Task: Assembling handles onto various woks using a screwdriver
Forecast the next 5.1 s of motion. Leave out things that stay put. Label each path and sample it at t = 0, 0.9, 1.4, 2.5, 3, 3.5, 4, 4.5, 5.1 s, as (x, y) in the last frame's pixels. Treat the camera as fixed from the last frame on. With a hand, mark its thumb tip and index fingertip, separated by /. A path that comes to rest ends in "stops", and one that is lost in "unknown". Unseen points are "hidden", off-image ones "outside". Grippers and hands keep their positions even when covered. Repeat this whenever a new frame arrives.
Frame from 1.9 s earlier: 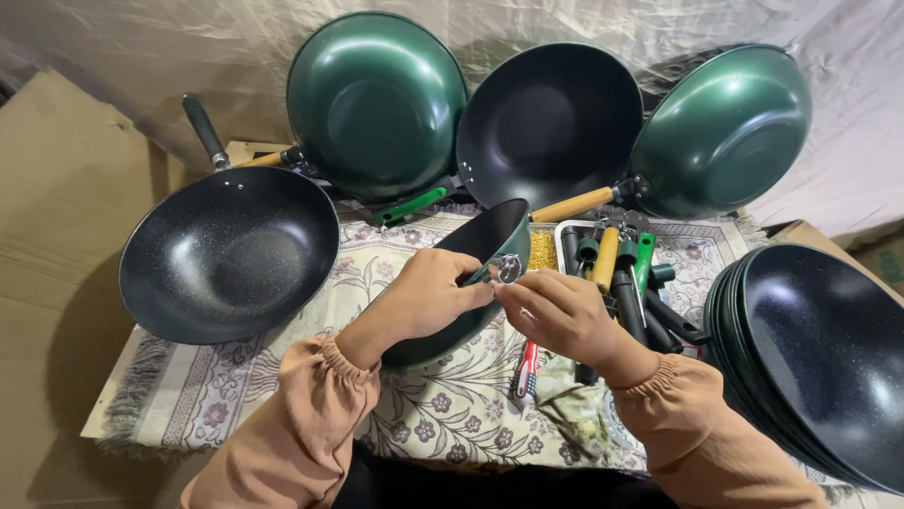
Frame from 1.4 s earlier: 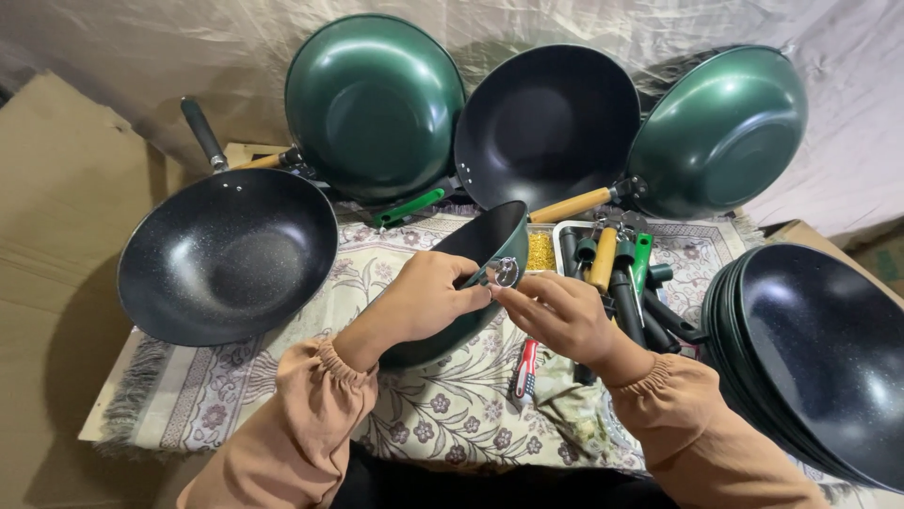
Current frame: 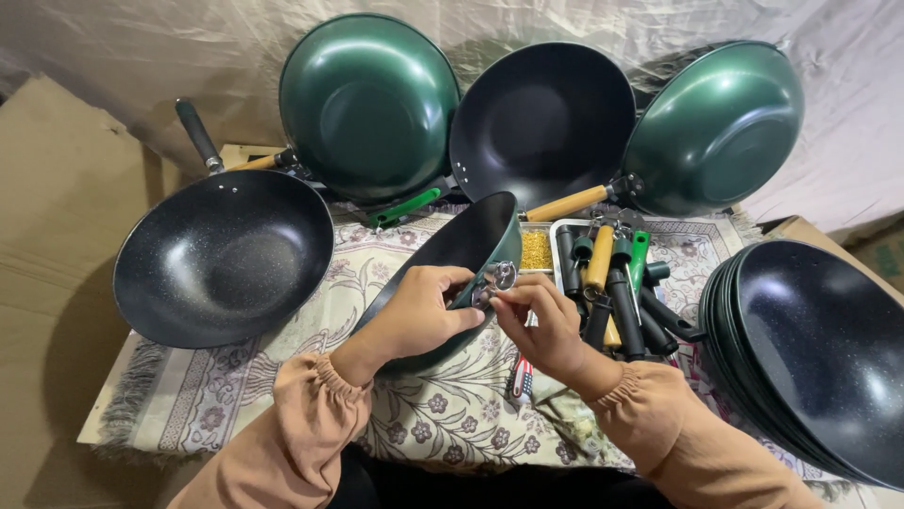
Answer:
green wok with black interior and metal handle bracket: (441, 280) (438, 285) (435, 297) (438, 305) stops
left hand: (478, 317)/(482, 298) (476, 320)/(486, 294) (483, 338)/(499, 312) (501, 387)/(505, 379) (523, 382)/(507, 362) (636, 405)/(631, 405) (640, 405)/(634, 407) stops
right hand: (495, 299)/(500, 292) (494, 301)/(498, 295) (516, 270)/(522, 282) (538, 313)/(541, 298) (558, 309)/(564, 296) (643, 387)/(650, 394) (632, 404)/(634, 402) (636, 410)/(637, 409) (632, 422)/(634, 416)

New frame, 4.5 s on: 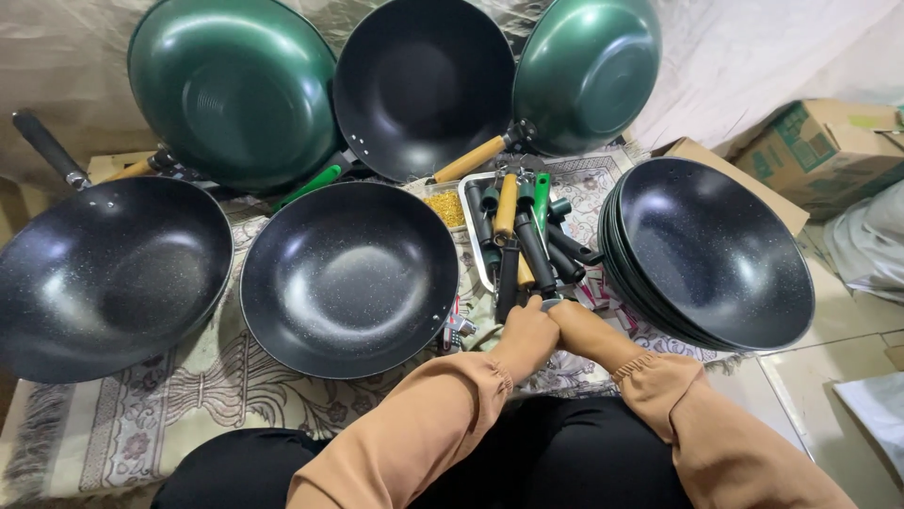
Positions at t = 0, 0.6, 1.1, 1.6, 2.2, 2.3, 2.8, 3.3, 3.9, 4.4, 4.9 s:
small silver screw: hidden hidden hidden (399, 230) (403, 245) (404, 246) (399, 249) (400, 251) (406, 257) (432, 315) (431, 322)
left hand: (556, 330)/(549, 341) (555, 328)/(549, 339) (522, 293)/(524, 287) (395, 237)/(394, 219) (398, 254)/(397, 241) (396, 253)/(395, 243) (397, 254)/(389, 238) (394, 249)/(391, 242) (399, 259)/(401, 261) (425, 314)/(421, 316) (422, 322)/(420, 325)
right hand: (551, 335)/(553, 335) (551, 347)/(553, 341) (527, 287)/(531, 276) (383, 222)/(392, 207) (395, 244)/(403, 228) (397, 245)/(403, 227) (400, 246)/(403, 242) (396, 258)/(402, 252) (408, 254)/(412, 248) (437, 292)/(466, 309) (430, 313)/(442, 329)

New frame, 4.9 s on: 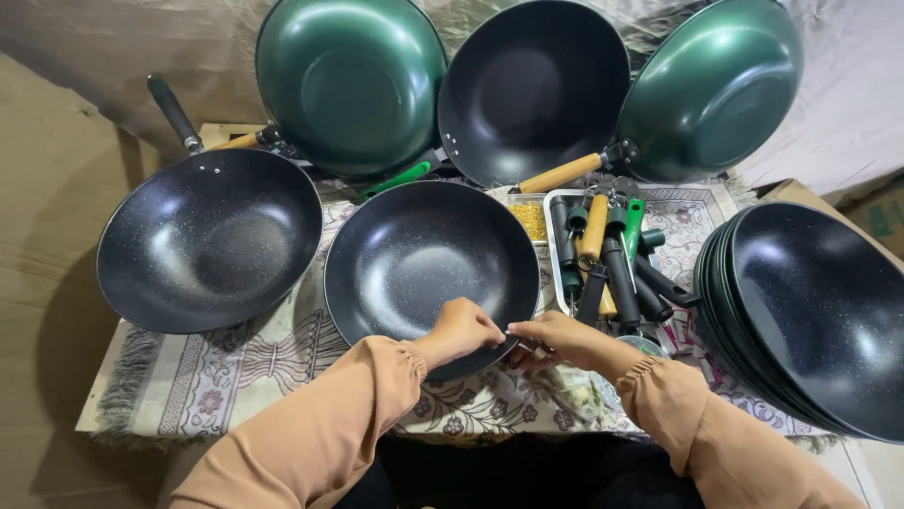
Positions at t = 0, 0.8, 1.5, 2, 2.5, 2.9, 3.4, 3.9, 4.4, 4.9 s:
left hand: (498, 336)/(496, 338) (499, 336)/(497, 338) (499, 337)/(499, 339) (497, 342)/(499, 342) (498, 341)/(498, 339) (548, 319)/(549, 318) (642, 370)/(638, 370) (645, 372)/(634, 381) (647, 364)/(640, 370) (566, 291)/(580, 271)
right hand: (511, 329)/(518, 347) (511, 328)/(516, 348) (511, 329)/(518, 348) (511, 329)/(518, 349) (512, 329)/(527, 347) (576, 323)/(581, 322) (637, 374)/(644, 375) (635, 372)/(642, 376) (638, 357)/(640, 363) (584, 277)/(589, 274)

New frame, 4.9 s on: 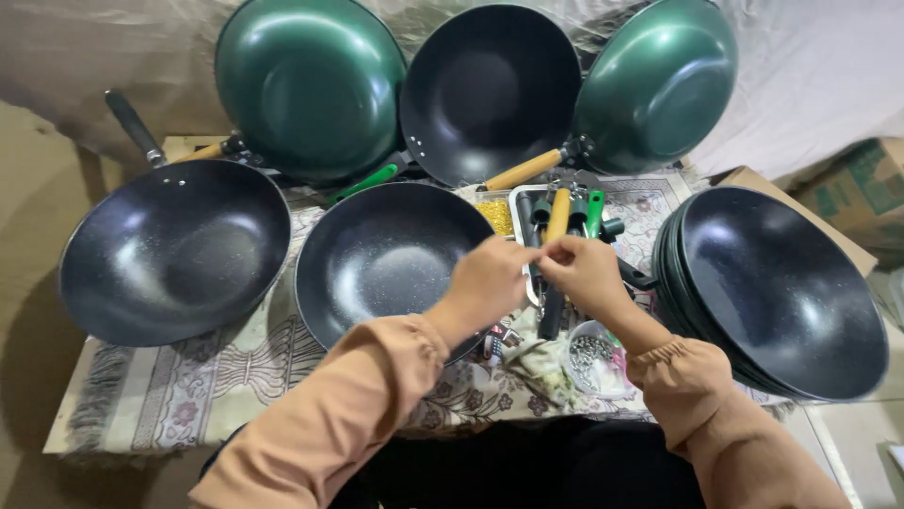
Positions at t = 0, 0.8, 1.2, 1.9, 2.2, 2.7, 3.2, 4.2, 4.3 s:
green wok with black interior and metal handle bracket: (401, 280) (401, 280) (401, 280) (399, 282) (401, 280) (394, 266) (386, 255) (402, 260) (400, 260)
small silver nut: hidden (470, 280) (464, 287) (494, 289) (490, 301) (487, 288) (482, 272) (464, 277) (463, 278)
left hand: (523, 279)/(535, 259) (467, 280)/(464, 277) (464, 285)/(461, 286) (475, 357)/(467, 333) (476, 354)/(464, 343) (479, 318)/(464, 310) (452, 278)/(447, 267) (462, 293)/(459, 285) (460, 293)/(458, 285)
right hand: (541, 266)/(546, 263) (471, 279)/(470, 283) (467, 291)/(470, 290) (494, 294)/(499, 291) (488, 305)/(495, 303) (502, 267)/(503, 268) (475, 275)/(483, 265) (464, 286)/(465, 276) (466, 283)/(464, 276)

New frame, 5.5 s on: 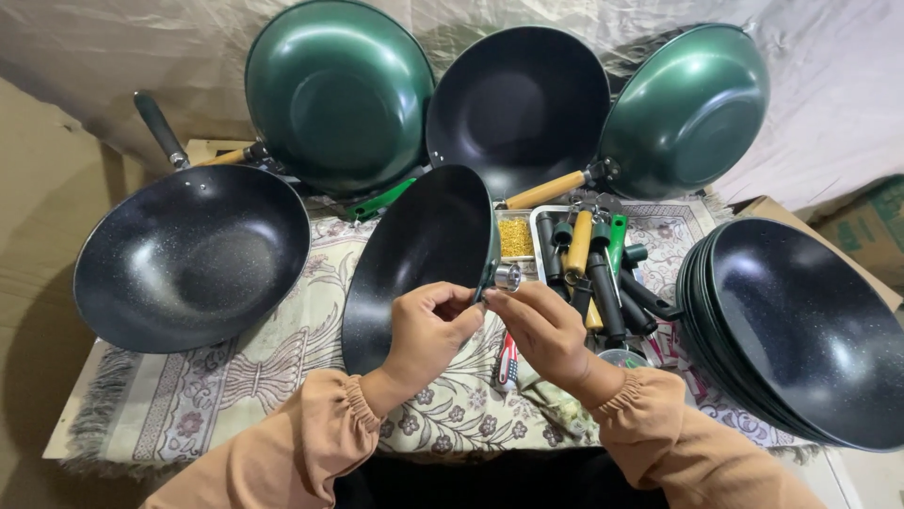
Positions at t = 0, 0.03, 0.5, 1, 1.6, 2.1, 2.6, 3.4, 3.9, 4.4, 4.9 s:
right hand: (495, 298)/(485, 295) (494, 298)/(484, 295) (494, 298)/(488, 299) (489, 303)/(498, 292) (485, 305)/(493, 298) (494, 309)/(505, 319) (483, 313)/(492, 304) (496, 312)/(495, 304) (498, 310)/(491, 307) (499, 305)/(493, 306) (503, 304)/(502, 303)

